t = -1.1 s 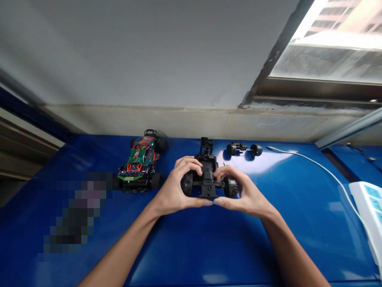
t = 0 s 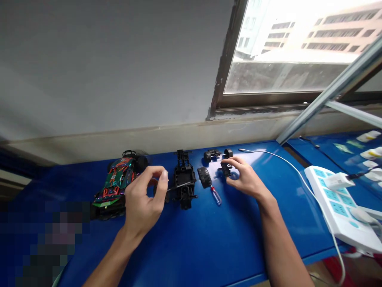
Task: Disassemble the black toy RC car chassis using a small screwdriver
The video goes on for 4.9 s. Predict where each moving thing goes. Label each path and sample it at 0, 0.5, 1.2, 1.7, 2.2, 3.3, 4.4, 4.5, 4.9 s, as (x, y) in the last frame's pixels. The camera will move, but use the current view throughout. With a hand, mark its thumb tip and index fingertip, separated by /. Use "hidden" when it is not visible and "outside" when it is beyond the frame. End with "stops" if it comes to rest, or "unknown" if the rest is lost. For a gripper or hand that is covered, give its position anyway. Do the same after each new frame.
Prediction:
metal axle with two black wheels: (181, 186) (221, 161) (222, 166) stops
small screwdriver with clear red handle: (215, 194) (215, 194) (215, 194) (217, 195) (222, 205) (210, 176) (203, 180) (203, 181) (199, 179)
left hand: (167, 174)/(169, 178) (220, 152)/(215, 160) (217, 173)/(221, 162) (209, 185)/(212, 190) (214, 196)/(217, 202) (205, 177)/(211, 177) (191, 220)/(185, 191) stops
right hand: (228, 178)/(220, 163) (242, 161)/(237, 149) unknown

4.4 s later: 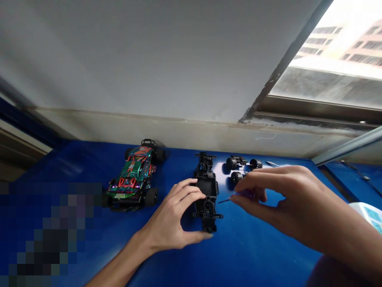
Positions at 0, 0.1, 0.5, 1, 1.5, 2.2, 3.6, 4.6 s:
small screwdriver with clear red handle: (240, 196) (239, 198) (234, 193) (223, 191) (224, 197) (226, 190) (226, 194) (226, 194)
left hand: (210, 236)/(208, 200) (209, 236)/(207, 200) (209, 235)/(207, 200) (212, 245)/(208, 199) stops
right hand: (236, 194)/(236, 200) (235, 197)/(236, 202) (229, 191)/(237, 202) (219, 188)/(219, 195) (226, 194)/(207, 177) (219, 189)/(213, 176) (221, 188)/(217, 192) (221, 188)/(217, 181)

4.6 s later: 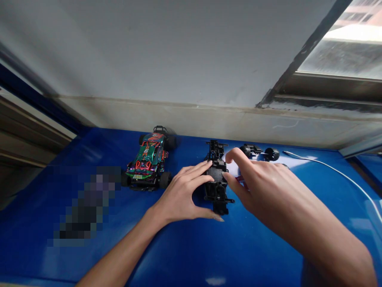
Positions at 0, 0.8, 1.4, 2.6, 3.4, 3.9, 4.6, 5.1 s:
right hand: (234, 173)/(230, 167) (240, 179)/(228, 170) (241, 180)/(230, 174) (233, 180)/(223, 167) (236, 174)/(232, 176) (232, 174)/(230, 169) (240, 182)/(221, 165) (241, 180)/(228, 173)

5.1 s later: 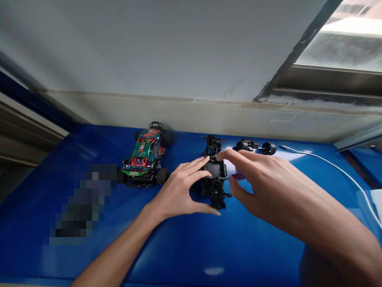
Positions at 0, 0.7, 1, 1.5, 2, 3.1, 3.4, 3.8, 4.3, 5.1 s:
right hand: (238, 175)/(225, 168) (227, 173)/(227, 168) (237, 174)/(220, 161) (236, 169)/(218, 152) (232, 166)/(222, 157) (226, 165)/(227, 165) (238, 174)/(219, 160) (238, 173)/(225, 166) (236, 171)/(227, 168) (232, 168)/(230, 170)

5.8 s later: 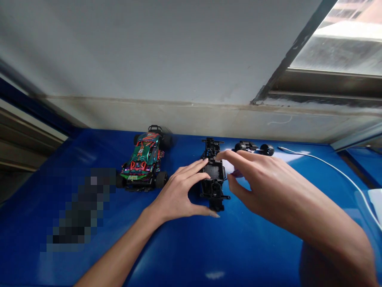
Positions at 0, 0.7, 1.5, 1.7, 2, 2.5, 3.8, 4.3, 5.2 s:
small screwdriver with clear red handle: (236, 174) (236, 172) (239, 172) (244, 171) (236, 173) (233, 174) (231, 175) (234, 174) (233, 170)
right hand: (232, 173)/(222, 168) (226, 169)/(226, 169) (238, 172)/(227, 170) (242, 173)/(227, 168) (239, 174)/(230, 175) (231, 171)/(228, 174) (229, 175)/(221, 166) (227, 170)/(226, 169) (223, 168)/(229, 171)

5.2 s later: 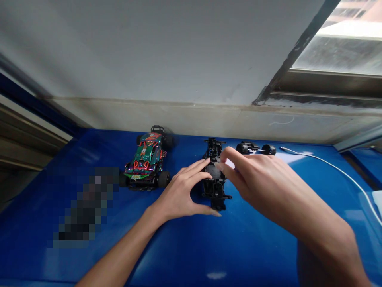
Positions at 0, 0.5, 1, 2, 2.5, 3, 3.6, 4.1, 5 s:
small screwdriver with clear red handle: (235, 170) (237, 170) hidden hidden hidden hidden (245, 169) (231, 172) (227, 174)
right hand: (225, 167)/(230, 171) (225, 167)/(230, 169) (225, 166)/(230, 172) (228, 168)/(228, 168) (228, 166)/(227, 167) (233, 169)/(228, 172) (243, 170)/(228, 162) (232, 173)/(226, 174) (235, 173)/(207, 156)

